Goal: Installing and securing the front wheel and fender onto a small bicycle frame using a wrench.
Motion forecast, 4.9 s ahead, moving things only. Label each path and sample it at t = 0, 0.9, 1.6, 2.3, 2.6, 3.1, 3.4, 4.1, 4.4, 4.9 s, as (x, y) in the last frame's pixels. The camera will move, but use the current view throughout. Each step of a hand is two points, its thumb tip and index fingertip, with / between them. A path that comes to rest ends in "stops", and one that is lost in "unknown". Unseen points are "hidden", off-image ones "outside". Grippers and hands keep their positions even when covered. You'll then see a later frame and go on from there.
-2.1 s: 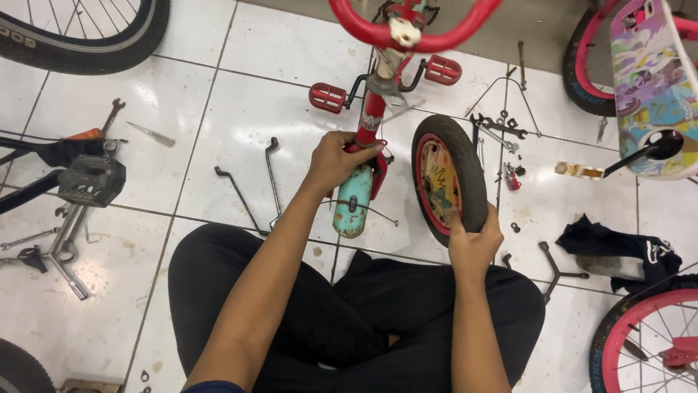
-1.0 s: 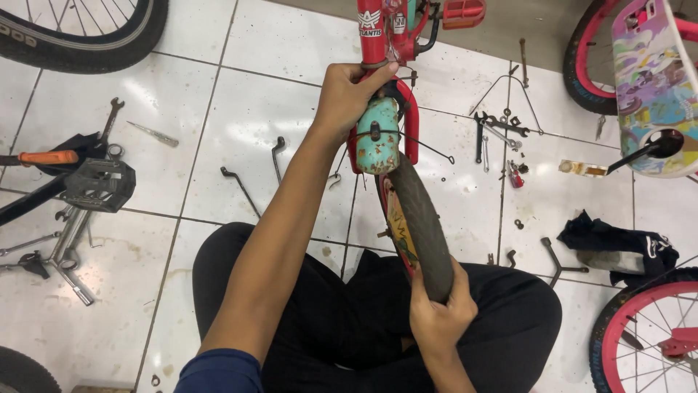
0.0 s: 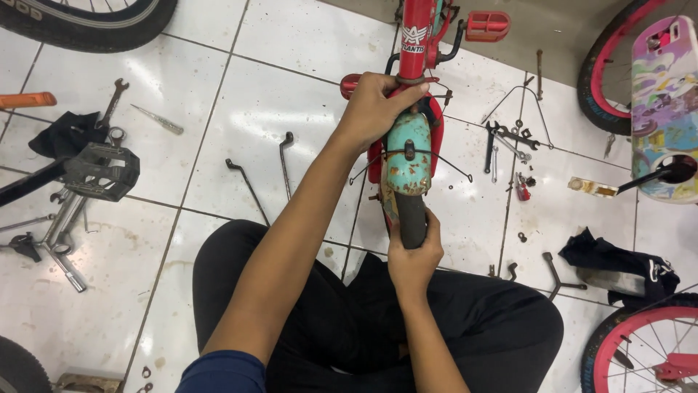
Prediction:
small red bicycle frame: (414, 52) (413, 52) (417, 54) (425, 66) (420, 65) (421, 66) (424, 67) (425, 68) (425, 69) (422, 60)
small wheel with black tire and red rim: (406, 201) (400, 206) (395, 205) (395, 200) (393, 200) (394, 208) (394, 208) (371, 204) (375, 202) (395, 208)
rusty turquoise fender with wire stay: (409, 153) (397, 148) (401, 154) (402, 160) (399, 159) (404, 162) (403, 164) (401, 165) (404, 163) (408, 159)
left hand: (426, 91)/(418, 105) (422, 86)/(418, 93) (428, 88)/(415, 107) (438, 98)/(427, 107) (433, 97)/(424, 101) (433, 100)/(424, 105) (436, 102)/(426, 107) (432, 106)/(423, 102) (431, 108)/(422, 100) (434, 97)/(423, 94)
right hand: (397, 226)/(421, 208) (391, 234)/(412, 217) (385, 242)/(410, 207) (383, 226)/(404, 205) (369, 225)/(410, 197) (425, 190)/(446, 163) (414, 154)/(440, 135) (416, 147)/(424, 142) (408, 198)/(430, 177) (381, 240)/(403, 210)

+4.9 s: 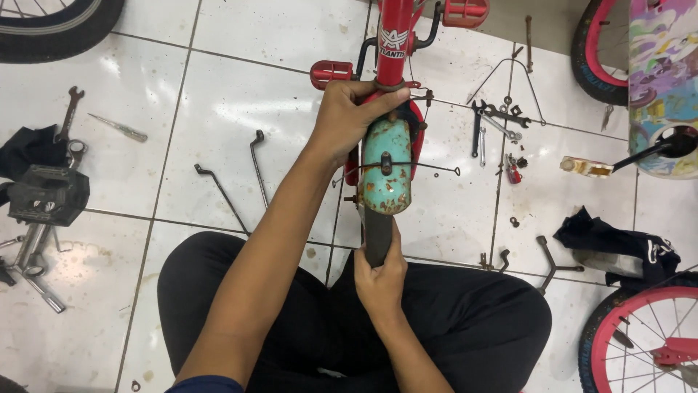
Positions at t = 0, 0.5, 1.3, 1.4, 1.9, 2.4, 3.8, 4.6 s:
small red bicycle frame: (394, 55) (386, 59) (392, 67) (393, 67) (403, 75) (408, 72) (400, 64) (399, 78)
rusty turquoise fender with wire stay: (386, 165) (383, 166) (379, 174) (382, 174) (387, 180) (395, 176) (381, 172) (377, 187)
left hand: (409, 97)/(399, 91) (402, 99)/(393, 95) (406, 107)/(398, 100) (405, 108)/(399, 103) (411, 112)/(408, 113) (415, 110)/(413, 106) (412, 167)/(382, 91) (392, 157)/(373, 114)
right hand: (364, 247)/(386, 215) (371, 248)/(392, 218) (371, 243)/(394, 216) (372, 243)/(394, 216) (370, 249)/(394, 218) (374, 255)/(399, 218) (419, 126)/(399, 114) (409, 147)/(405, 138)

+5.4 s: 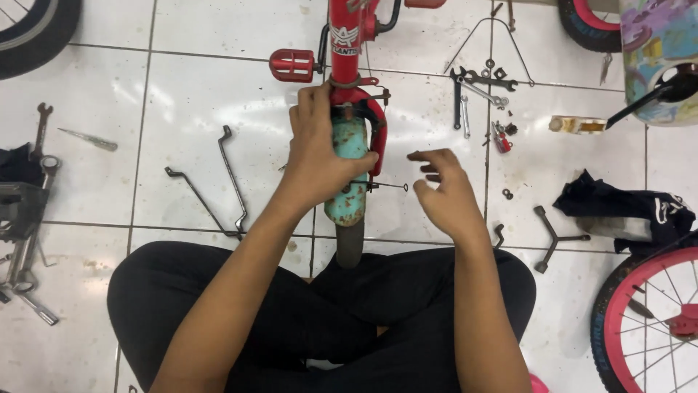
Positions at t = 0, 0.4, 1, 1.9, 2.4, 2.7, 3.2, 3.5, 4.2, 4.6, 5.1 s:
small red bicycle frame: (346, 55) (355, 60) (356, 62) (358, 61) (361, 61) (364, 59) (359, 60) stops
right hand: (421, 188)/(408, 155) (396, 194)/(396, 178) (379, 196)/(381, 179) (384, 193)/(383, 187) (383, 195)/(382, 185) (381, 195)/(382, 183) (379, 195)/(384, 179) (379, 195)/(382, 184) (371, 194)/(376, 180) (367, 202)/(373, 188) (364, 198)/(367, 186)

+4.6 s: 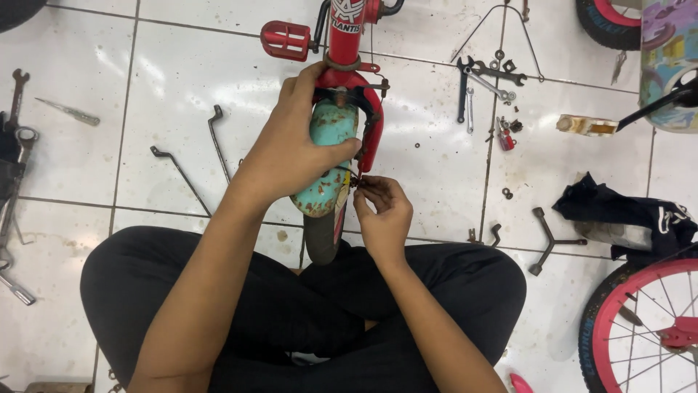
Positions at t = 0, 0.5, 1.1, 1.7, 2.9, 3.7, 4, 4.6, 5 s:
left hand: (352, 148)/(327, 64) (352, 151)/(328, 65) (349, 155)/(325, 68) (351, 150)/(328, 64) (370, 188)/(319, 66) (344, 145)/(321, 80) (364, 159)/(316, 73) (351, 179)/(315, 71) (356, 195)/(315, 71)
right hand: (357, 196)/(364, 182) (354, 192)/(358, 180) (361, 197)/(370, 187) (376, 202)/(376, 171) (353, 200)/(366, 180) (352, 194)/(354, 179) (354, 192)/(353, 181) (353, 193)/(345, 177) (347, 195)/(335, 190)

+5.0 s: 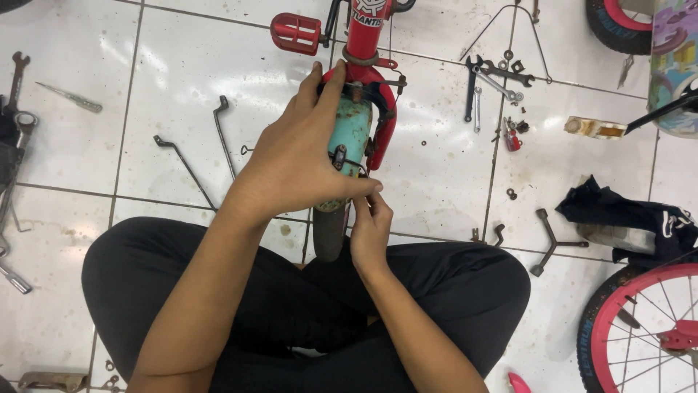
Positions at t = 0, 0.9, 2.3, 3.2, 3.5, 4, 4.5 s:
small red bicycle frame: (365, 36) (367, 29) outside outside stops
rusty turquoise fender with wire stay: (342, 156) (349, 152) (345, 137) (374, 132) stops
bunch of small metal nuts and washers: (111, 380) (111, 380) (111, 380) (111, 380) (111, 380) (97, 368) (103, 357)
left hand: (371, 193)/(335, 66) (363, 188)/(341, 64) (295, 101)/(302, 70) (45, 371)/(38, 351) outside (91, 381)/(67, 386) (94, 373)/(90, 369)
right hand: (358, 193)/(345, 187) (388, 200)/(421, 162) (289, 115)/(310, 56) outside (52, 363)/(47, 358) (97, 357)/(85, 352) (99, 345)/(91, 345)

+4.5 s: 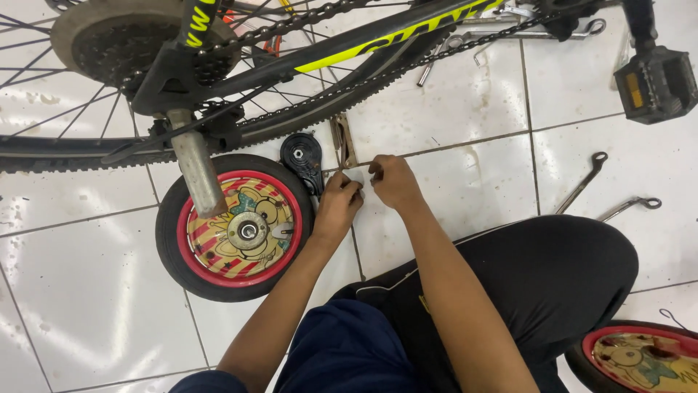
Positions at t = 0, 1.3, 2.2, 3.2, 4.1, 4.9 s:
bunch of small metal nuts and washers: (362, 188) (539, 205) outside outside outside hidden
left hand: (359, 196)/(360, 190) (565, 215)/(596, 194) outside outside outside outside
right hand: (375, 182)/(371, 173) (563, 190)/(543, 184) outside outside outside outside

